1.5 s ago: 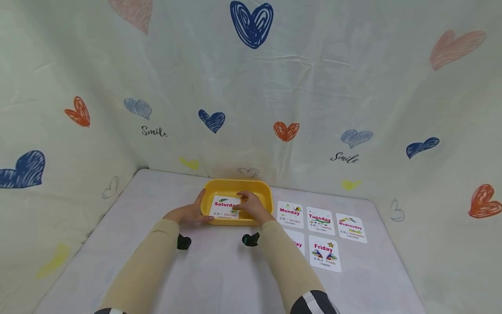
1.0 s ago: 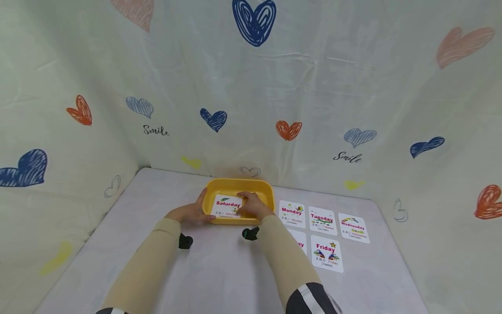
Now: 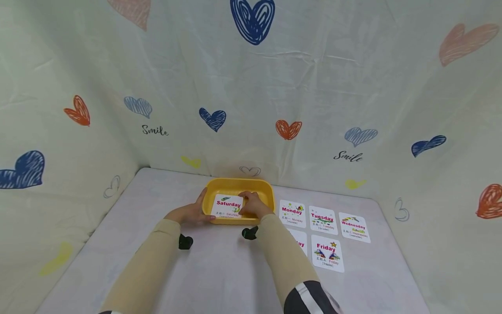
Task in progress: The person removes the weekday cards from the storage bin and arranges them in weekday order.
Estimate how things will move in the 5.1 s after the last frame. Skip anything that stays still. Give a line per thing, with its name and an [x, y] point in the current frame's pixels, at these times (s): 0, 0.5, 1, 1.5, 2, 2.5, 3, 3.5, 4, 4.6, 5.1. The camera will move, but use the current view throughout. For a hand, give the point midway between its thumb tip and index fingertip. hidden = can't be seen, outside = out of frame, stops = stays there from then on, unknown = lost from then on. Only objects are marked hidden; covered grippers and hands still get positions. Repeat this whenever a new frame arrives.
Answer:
white Saturday card: [227, 206] [228, 206] [228, 205] [231, 205] [237, 204] [246, 201] [258, 200] [271, 203] [281, 208] [290, 216] [304, 226]
right hand: [235, 206] [237, 204] [238, 201] [239, 197] [246, 195] [254, 191] [265, 190] [274, 190] [284, 198] [296, 214] [311, 227]

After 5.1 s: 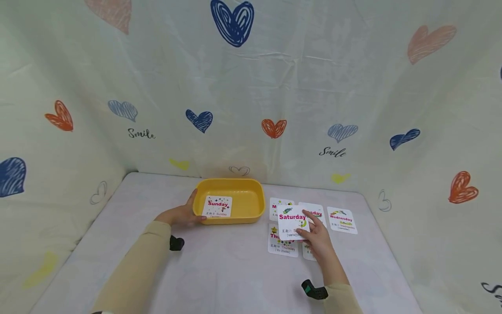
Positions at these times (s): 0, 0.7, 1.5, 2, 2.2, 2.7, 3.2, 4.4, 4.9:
white Saturday card: [293, 222] [313, 234] [335, 244] [346, 251] [350, 252] stops
right hand: [299, 222] [319, 238] [343, 252] [354, 260] [358, 262] stops

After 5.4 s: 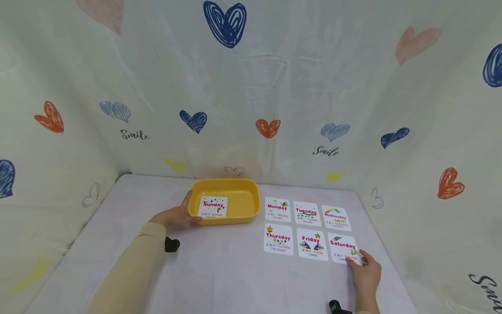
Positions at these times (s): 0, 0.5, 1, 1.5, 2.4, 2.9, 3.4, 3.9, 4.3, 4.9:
right hand: [356, 259] [336, 243] [305, 234] [280, 224] [234, 216] [223, 207] [217, 203] stops

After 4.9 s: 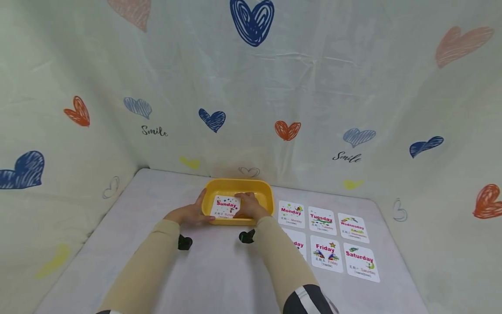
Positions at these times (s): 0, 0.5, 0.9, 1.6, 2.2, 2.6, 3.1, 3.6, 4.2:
white Sunday card: [225, 207] [226, 207] [226, 207] [225, 206] [225, 203] [229, 200] [240, 203] [253, 212] [267, 236]
right hand: [230, 207] [231, 208] [232, 208] [233, 202] [232, 196] [237, 191] [250, 193] [263, 202] [278, 226]

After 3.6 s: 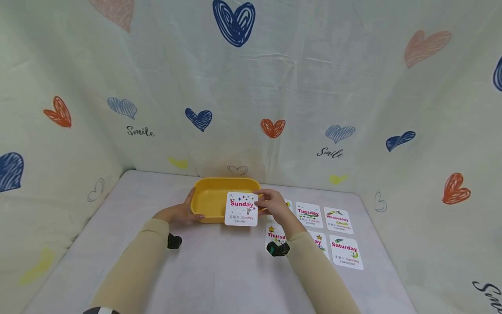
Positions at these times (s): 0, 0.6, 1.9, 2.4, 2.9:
white Sunday card: [242, 209] [256, 232] [281, 271] [280, 275] [281, 276]
right hand: [251, 199] [266, 221] [291, 262] [292, 268] [291, 269]

